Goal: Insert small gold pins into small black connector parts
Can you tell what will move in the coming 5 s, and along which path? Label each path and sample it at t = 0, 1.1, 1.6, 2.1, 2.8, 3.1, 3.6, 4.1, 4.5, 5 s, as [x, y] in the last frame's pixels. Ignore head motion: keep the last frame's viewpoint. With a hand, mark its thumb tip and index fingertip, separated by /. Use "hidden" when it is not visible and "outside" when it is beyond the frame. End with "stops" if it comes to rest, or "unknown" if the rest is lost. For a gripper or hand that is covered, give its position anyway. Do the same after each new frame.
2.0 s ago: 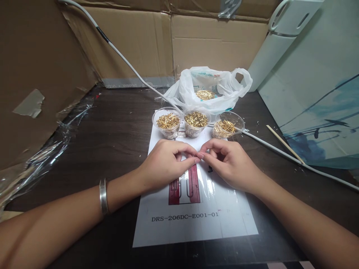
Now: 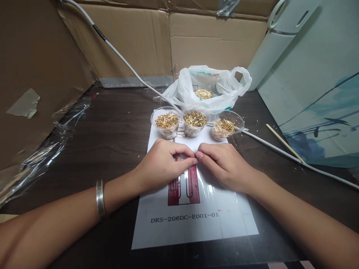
left hand: [195, 159]/[195, 163] [194, 160]/[196, 162] [193, 159]/[197, 162] [194, 160]/[197, 162] [194, 160]/[196, 165] [195, 160]/[195, 162] [196, 160]/[193, 169] [194, 160]/[196, 168] [196, 161]/[193, 170] [195, 160]/[191, 172]

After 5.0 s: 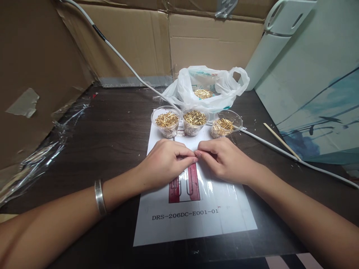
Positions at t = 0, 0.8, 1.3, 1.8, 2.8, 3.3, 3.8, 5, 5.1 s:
left hand: [195, 159]/[191, 170] [195, 158]/[193, 167] [194, 159]/[194, 166] [194, 159]/[198, 161] [191, 159]/[193, 162] [193, 159]/[193, 164] stops

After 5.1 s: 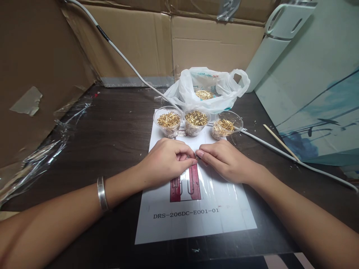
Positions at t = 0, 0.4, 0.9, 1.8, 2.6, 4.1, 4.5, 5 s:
small gold pin: [196, 155] [194, 156] [197, 153] [202, 147] [199, 140] hidden hidden hidden
left hand: [194, 159]/[193, 164] [192, 159]/[194, 163] [194, 159]/[194, 164] [200, 149]/[203, 150] [195, 144]/[194, 128] [189, 149]/[189, 153] [186, 142]/[186, 144] [160, 113]/[162, 112]
right hand: [196, 153]/[210, 166] [192, 154]/[212, 165] [191, 156]/[212, 166] [210, 150]/[205, 151] [209, 141]/[204, 141] [209, 98]/[203, 100] [219, 87]/[209, 88] [209, 102]/[199, 110]

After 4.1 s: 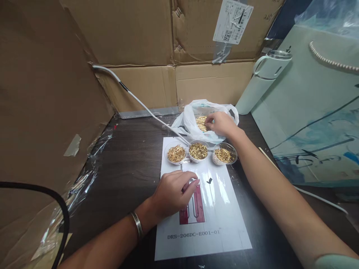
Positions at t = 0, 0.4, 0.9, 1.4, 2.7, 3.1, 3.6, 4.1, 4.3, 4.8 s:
left hand: [195, 181]/[196, 182] [193, 176]/[193, 176] [172, 151]/[173, 149] [178, 150]/[179, 151] [201, 183]/[199, 173] [201, 183]/[191, 164] [201, 181]/[199, 182] [197, 178]/[199, 179] [196, 180]/[197, 183] [197, 179]/[198, 178]
right hand: [210, 125]/[205, 126] [218, 120]/[210, 119] [209, 142]/[202, 148] [203, 146]/[196, 149] [203, 173]/[203, 174] [202, 173]/[204, 172] [203, 173]/[205, 173] [199, 171]/[198, 174] [196, 175]/[196, 176] [199, 171]/[199, 173]

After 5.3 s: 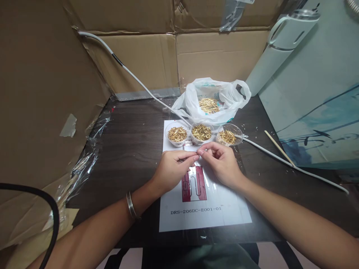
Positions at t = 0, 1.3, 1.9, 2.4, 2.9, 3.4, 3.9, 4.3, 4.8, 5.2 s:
small black connector: [213, 160] [213, 160] [213, 160] [213, 160] [211, 159] [198, 163] [198, 159] stops
left hand: [198, 157]/[201, 156] [196, 158]/[198, 165] [197, 159]/[201, 164] [199, 159]/[200, 166] [199, 160]/[201, 165] [200, 160]/[202, 163] [197, 157]/[201, 159] [198, 158]/[200, 162] stops
right hand: [198, 151]/[199, 154] [196, 153]/[198, 156] [196, 156]/[196, 160] [221, 156]/[223, 162] [213, 157]/[212, 160] [200, 152]/[201, 156] [200, 152]/[201, 155] [203, 149]/[200, 150] [200, 157]/[196, 159] [200, 156]/[198, 155]

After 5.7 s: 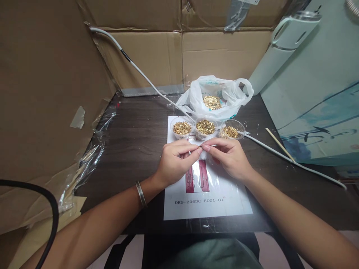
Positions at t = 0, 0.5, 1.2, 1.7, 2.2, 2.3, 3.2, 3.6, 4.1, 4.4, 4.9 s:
left hand: [201, 150]/[202, 154] [201, 151]/[202, 158] [201, 152]/[199, 163] [201, 153]/[201, 160] [199, 153]/[200, 162] [199, 153]/[198, 163] [199, 152]/[201, 159] [200, 152]/[200, 160] [200, 151]/[198, 159] [199, 150]/[197, 161] [200, 153]/[200, 159]

